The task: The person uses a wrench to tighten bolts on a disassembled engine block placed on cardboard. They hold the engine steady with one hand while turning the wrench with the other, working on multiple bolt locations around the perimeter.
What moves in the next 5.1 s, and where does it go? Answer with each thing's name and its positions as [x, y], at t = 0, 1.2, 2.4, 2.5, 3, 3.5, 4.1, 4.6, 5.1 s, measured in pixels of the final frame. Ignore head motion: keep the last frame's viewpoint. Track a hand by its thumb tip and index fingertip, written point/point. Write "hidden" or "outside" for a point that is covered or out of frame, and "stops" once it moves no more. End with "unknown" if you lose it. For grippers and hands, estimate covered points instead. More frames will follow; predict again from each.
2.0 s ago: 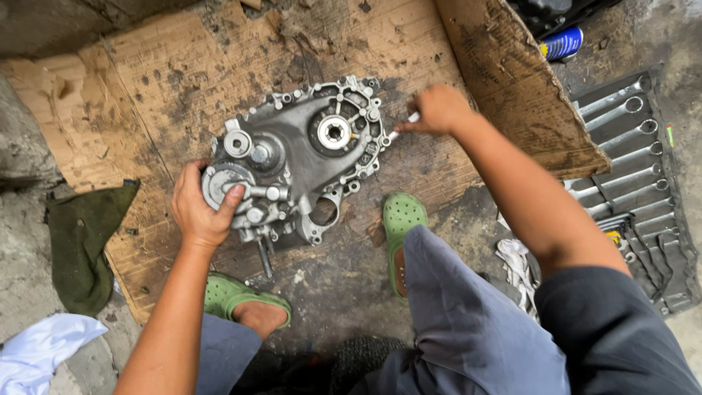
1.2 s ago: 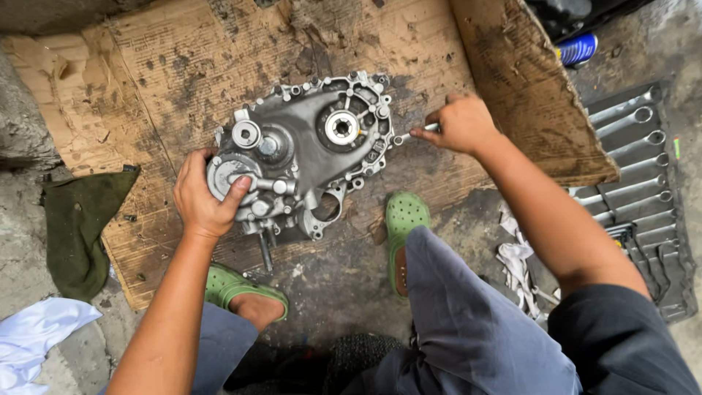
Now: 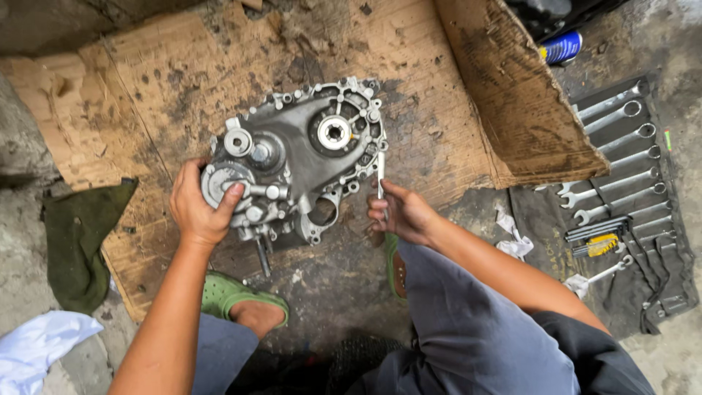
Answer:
small silver combination wrench: [381, 179] [399, 163] [408, 117] [406, 112] [393, 112] [400, 159] [407, 138] [406, 108] [389, 181]
right hand: [384, 181]/[377, 191] [401, 169]/[396, 176] [400, 131]/[419, 114] [398, 127]/[416, 106] [392, 132]/[406, 105] [391, 169]/[394, 167] [408, 138]/[424, 141] [396, 123]/[408, 103] [393, 177]/[394, 181]

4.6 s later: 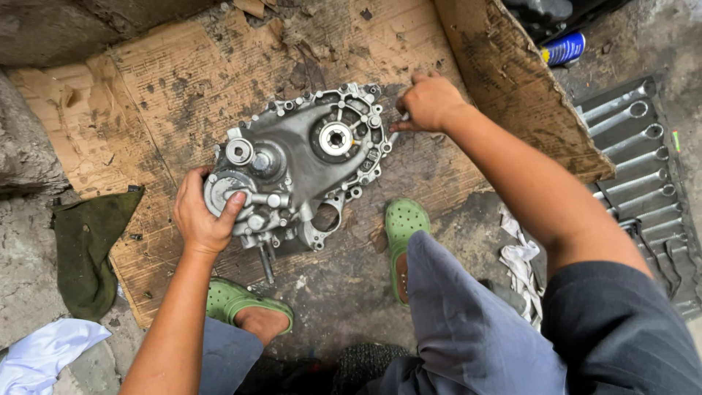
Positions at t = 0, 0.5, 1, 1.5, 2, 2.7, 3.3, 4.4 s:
small silver combination wrench: [404, 120] [390, 192] [405, 124] [406, 156] [376, 175] [408, 137] [408, 141] [403, 133]
right hand: [394, 135]/[405, 115] [394, 189]/[395, 192] [398, 137]/[409, 119] [408, 155]/[419, 164] [381, 168]/[372, 177] [408, 143]/[418, 132] [398, 143]/[417, 139] [397, 144]/[405, 133]

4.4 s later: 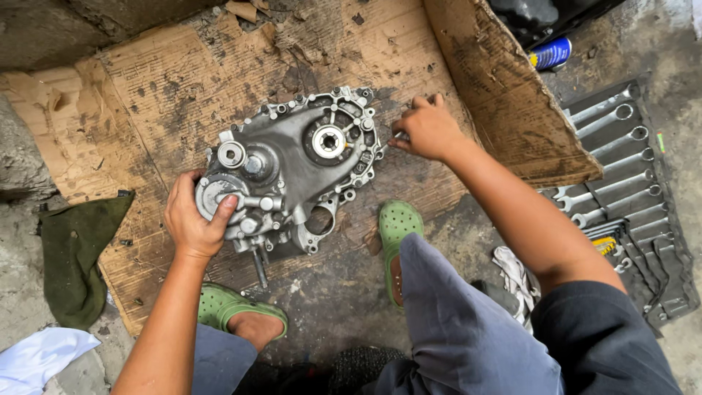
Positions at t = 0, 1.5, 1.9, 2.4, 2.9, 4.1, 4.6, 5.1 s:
small silver combination wrench: [395, 137] [371, 184] [355, 176] [398, 132] [385, 134] [391, 125] [405, 172] [353, 167]
right hand: [390, 148]/[398, 137] [378, 166]/[361, 179] [365, 178]/[357, 183] [401, 136]/[404, 125] [390, 143]/[395, 129] [390, 135]/[393, 114] [396, 159]/[399, 177] [361, 150]/[345, 161]

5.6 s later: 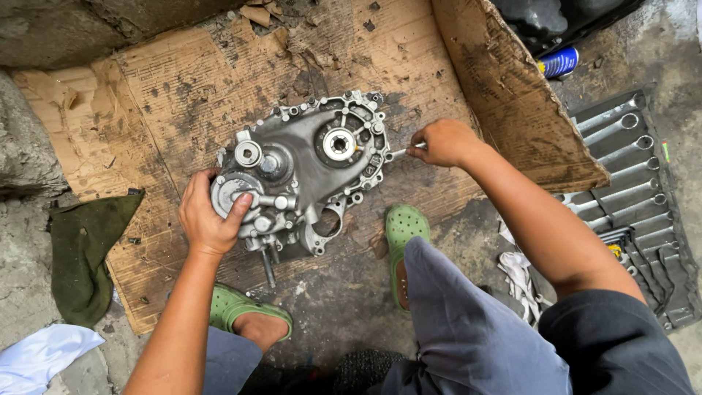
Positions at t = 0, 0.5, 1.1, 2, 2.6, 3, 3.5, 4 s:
small silver combination wrench: [408, 150] [394, 169] [379, 188] [405, 140] [402, 170] [367, 184] [405, 143] [379, 128]
right hand: [410, 156]/[415, 149] [394, 142]/[401, 122] [389, 172]/[370, 190] [407, 141]/[413, 132] [400, 167]/[397, 183] [368, 176]/[357, 181] [400, 145]/[417, 145] [379, 150]/[383, 130]

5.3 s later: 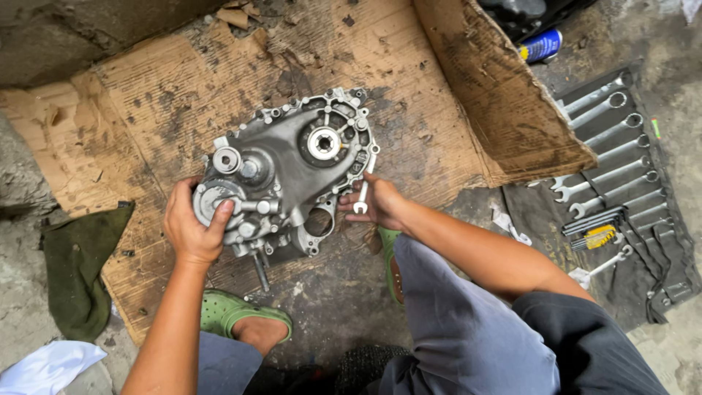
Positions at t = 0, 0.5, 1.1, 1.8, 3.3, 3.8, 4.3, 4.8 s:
small silver combination wrench: [366, 182] [387, 165] [383, 128] [373, 124] [392, 144] [381, 128] [373, 184] [365, 180]
right hand: [367, 171]/[352, 187] [394, 174]/[391, 175] [387, 129]/[388, 118] [379, 133]/[379, 119] [388, 143]/[404, 142] [375, 141]/[386, 121] [375, 156]/[360, 183] [365, 182]/[363, 191]

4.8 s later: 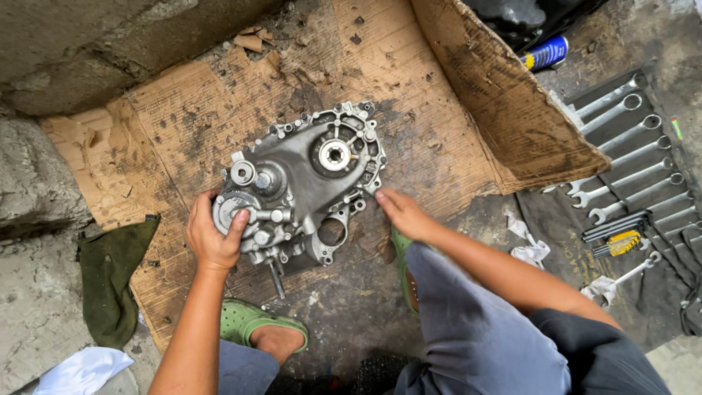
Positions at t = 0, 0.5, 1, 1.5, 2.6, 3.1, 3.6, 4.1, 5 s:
small silver combination wrench: [380, 191] [402, 143] [400, 147] [386, 179] [402, 169] [378, 182] [405, 142] [399, 138] [389, 169]
right hand: [380, 193]/[378, 201] [399, 153]/[407, 142] [395, 159]/[411, 143] [383, 186]/[377, 190] [393, 165]/[403, 181] [386, 180]/[377, 200] [395, 152]/[423, 141] [390, 148]/[415, 131] [383, 171]/[390, 175]

